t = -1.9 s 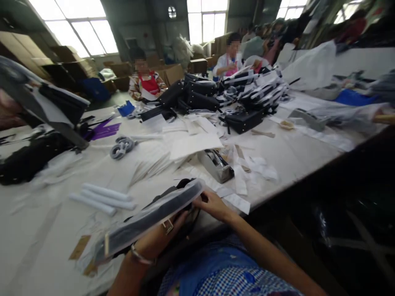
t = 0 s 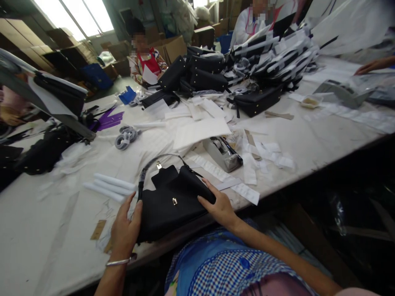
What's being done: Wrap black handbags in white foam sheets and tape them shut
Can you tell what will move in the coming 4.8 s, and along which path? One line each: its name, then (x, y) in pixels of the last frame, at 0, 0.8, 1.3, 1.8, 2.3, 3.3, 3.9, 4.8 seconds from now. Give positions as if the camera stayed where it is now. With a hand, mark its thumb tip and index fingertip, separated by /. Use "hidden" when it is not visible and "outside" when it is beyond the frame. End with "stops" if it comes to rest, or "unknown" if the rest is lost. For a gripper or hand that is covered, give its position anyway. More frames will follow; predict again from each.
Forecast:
thin white foam sheet: (201, 132) (201, 132) (201, 132) (201, 132) (196, 134) (172, 149) (179, 184) (166, 192)
left hand: (140, 202)/(135, 192) (167, 228)/(162, 204) (168, 225)/(167, 208) (171, 226)/(173, 209) (172, 221)/(174, 206) (172, 222)/(173, 206) (169, 220)/(175, 209) (181, 227)/(182, 211)
right hand: (200, 198)/(203, 178) (196, 212)/(180, 195) (195, 209)/(184, 198) (193, 210)/(181, 205) (200, 146)/(195, 138) (176, 173)/(174, 171) (190, 204)/(179, 201) (175, 211)/(166, 209)

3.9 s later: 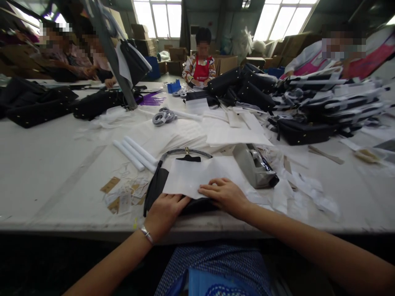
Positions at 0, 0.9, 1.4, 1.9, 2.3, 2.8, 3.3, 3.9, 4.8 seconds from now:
black handbag: (184, 196) (184, 200) (186, 189) (187, 188) (190, 188) stops
thin white foam sheet: (201, 177) (191, 177) (189, 187) (188, 191) (189, 188) stops
left hand: (182, 206)/(192, 198) (191, 220)/(199, 203) (190, 221)/(195, 208) (190, 220)/(194, 209) (193, 218)/(196, 216) (185, 199)/(189, 185) (186, 198)/(189, 186) (188, 206)/(190, 190) unknown
right hand: (209, 200)/(199, 192) (200, 198)/(189, 192) (193, 205)/(183, 187) (197, 212)/(180, 196) (196, 210)/(181, 197) (196, 197)/(189, 189) (197, 200)/(191, 197) (199, 200)/(189, 191) (202, 187)/(191, 179)

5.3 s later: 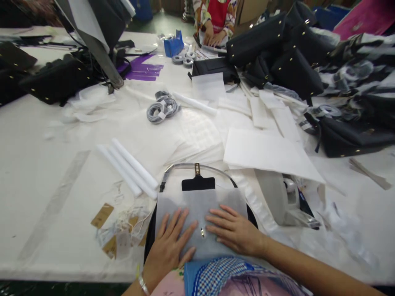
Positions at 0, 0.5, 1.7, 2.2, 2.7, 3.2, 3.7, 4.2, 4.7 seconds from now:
black handbag: (199, 220) (199, 220) (200, 211) (200, 212) (201, 217) (202, 218) (203, 216) (200, 218) (201, 219)
thin white foam sheet: (201, 224) (202, 204) (202, 207) (202, 209) (203, 214) (207, 228) (208, 225) (206, 232) (206, 237)
left hand: (191, 237)/(198, 218) (185, 210)/(191, 201) (187, 205)/(187, 198) (190, 204)/(185, 200) (191, 206)/(195, 204) (201, 242)/(202, 216) (201, 241)/(202, 216) (202, 244)/(199, 220) (199, 249)/(198, 228)
right hand: (219, 233)/(207, 223) (220, 213)/(209, 208) (215, 203)/(214, 195) (211, 196)/(216, 199) (210, 200)/(214, 197) (209, 200)/(214, 195) (198, 170)/(197, 159) (210, 231)/(197, 235) (208, 228)/(199, 230)

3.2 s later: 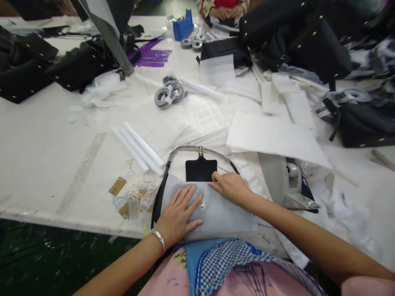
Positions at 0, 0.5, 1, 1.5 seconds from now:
left hand: (200, 221)/(203, 198) (200, 220)/(202, 199) (201, 222)/(200, 201) (198, 226)/(198, 207)
right hand: (210, 185)/(215, 181) (200, 156)/(201, 146) (208, 211)/(196, 213) (207, 209)/(199, 210)

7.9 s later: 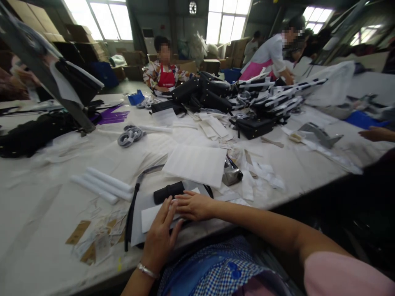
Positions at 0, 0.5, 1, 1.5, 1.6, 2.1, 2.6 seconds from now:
white foam tube: (110, 180) (110, 180) (106, 179) (164, 241) (194, 253) hidden hidden
left hand: (178, 223)/(176, 205) (178, 222)/(178, 206) (175, 223)/(178, 206) (169, 220)/(178, 204) (170, 220)/(179, 204) (177, 220)/(179, 202) (171, 222)/(180, 205)
right hand: (181, 219)/(170, 212) (164, 191)/(160, 194) (119, 190)/(120, 178) (209, 189)/(202, 186) (227, 202)/(220, 200) (213, 207)/(208, 204) (214, 207)/(214, 205)

